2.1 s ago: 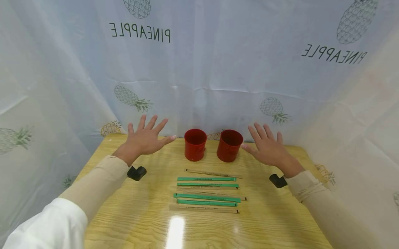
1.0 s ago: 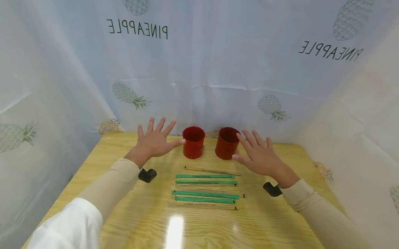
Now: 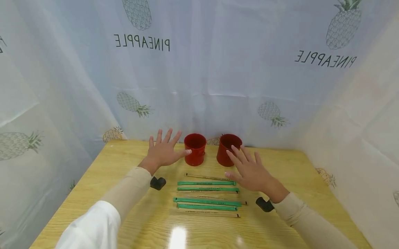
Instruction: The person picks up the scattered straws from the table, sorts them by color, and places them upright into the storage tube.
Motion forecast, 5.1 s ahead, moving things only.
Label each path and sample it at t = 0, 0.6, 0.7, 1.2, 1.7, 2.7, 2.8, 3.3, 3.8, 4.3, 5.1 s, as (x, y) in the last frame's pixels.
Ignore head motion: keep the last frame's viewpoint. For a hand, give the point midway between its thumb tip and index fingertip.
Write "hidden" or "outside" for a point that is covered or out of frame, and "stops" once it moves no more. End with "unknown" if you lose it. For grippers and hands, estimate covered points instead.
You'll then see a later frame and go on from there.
brown paper-wrapped straw: (213, 178) (213, 178) (213, 178) (213, 178) (213, 178) (213, 178) (213, 178) (212, 176) (214, 178) (216, 170) (224, 149)
left hand: (184, 141) (190, 142) (190, 141) (189, 140) (190, 140) stops
right hand: (227, 163) (218, 171) (217, 172) (216, 174) (217, 175) (225, 175) (225, 176) (224, 179) (225, 182) (230, 180) (227, 163)

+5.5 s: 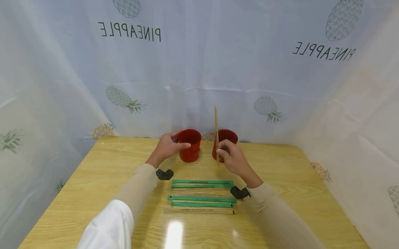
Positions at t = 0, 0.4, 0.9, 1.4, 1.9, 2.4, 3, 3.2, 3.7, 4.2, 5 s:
brown paper-wrapped straw: (217, 136) (209, 126) (203, 116) (198, 115) (192, 113) (187, 114) (184, 122) (184, 130) stops
right hand: (218, 152) (210, 143) (202, 134) (197, 130) (192, 127) (186, 127) (185, 135) (188, 135) (197, 153) (217, 189) (219, 192)

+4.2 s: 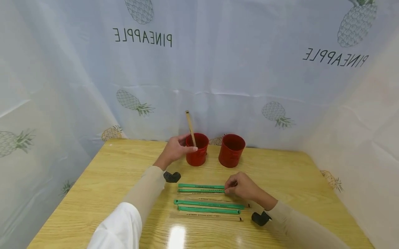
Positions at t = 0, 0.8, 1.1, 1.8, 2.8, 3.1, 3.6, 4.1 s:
brown paper-wrapped straw: (208, 196) (209, 194) (209, 196) (215, 170) (206, 130) (205, 120) (201, 110) (198, 114)
right hand: (225, 193) (226, 197) (228, 196) (225, 185) (205, 153) (202, 143) (200, 131) (198, 132)

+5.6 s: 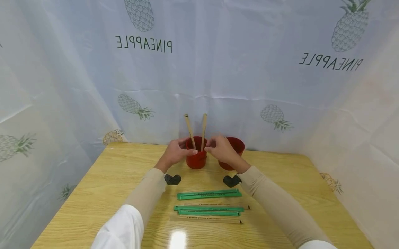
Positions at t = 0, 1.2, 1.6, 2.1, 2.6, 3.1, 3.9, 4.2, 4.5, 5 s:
brown paper-wrapped straw: (206, 220) (206, 220) (206, 222) (207, 223) (209, 207) (215, 187) (205, 169) (203, 161) (205, 154) (204, 139)
right hand: (205, 150) (225, 220) (226, 224) (229, 224) (227, 219) (223, 209) (209, 194) (207, 186) (206, 177) (204, 160)

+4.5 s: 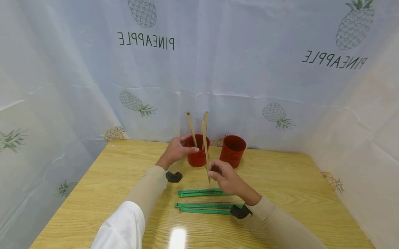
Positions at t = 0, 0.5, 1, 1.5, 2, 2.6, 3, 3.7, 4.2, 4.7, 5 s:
brown paper-wrapped straw: (206, 152) (206, 137) (210, 120) (202, 119) (190, 134) (186, 139) stops
right hand: (208, 175) (206, 158) (205, 141) (200, 138) (195, 145) (202, 145) (213, 155) (231, 196) (234, 206) stops

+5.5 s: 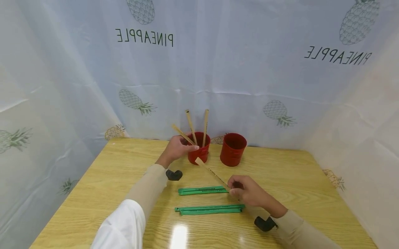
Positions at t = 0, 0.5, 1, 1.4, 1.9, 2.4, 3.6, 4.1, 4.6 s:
brown paper-wrapped straw: (219, 180) (218, 165) (217, 148) (216, 128) (217, 120) (213, 124) (213, 140) stops
right hand: (230, 193) (224, 183) (218, 168) (213, 149) (209, 137) (207, 140) (208, 140) (213, 146) (220, 157)

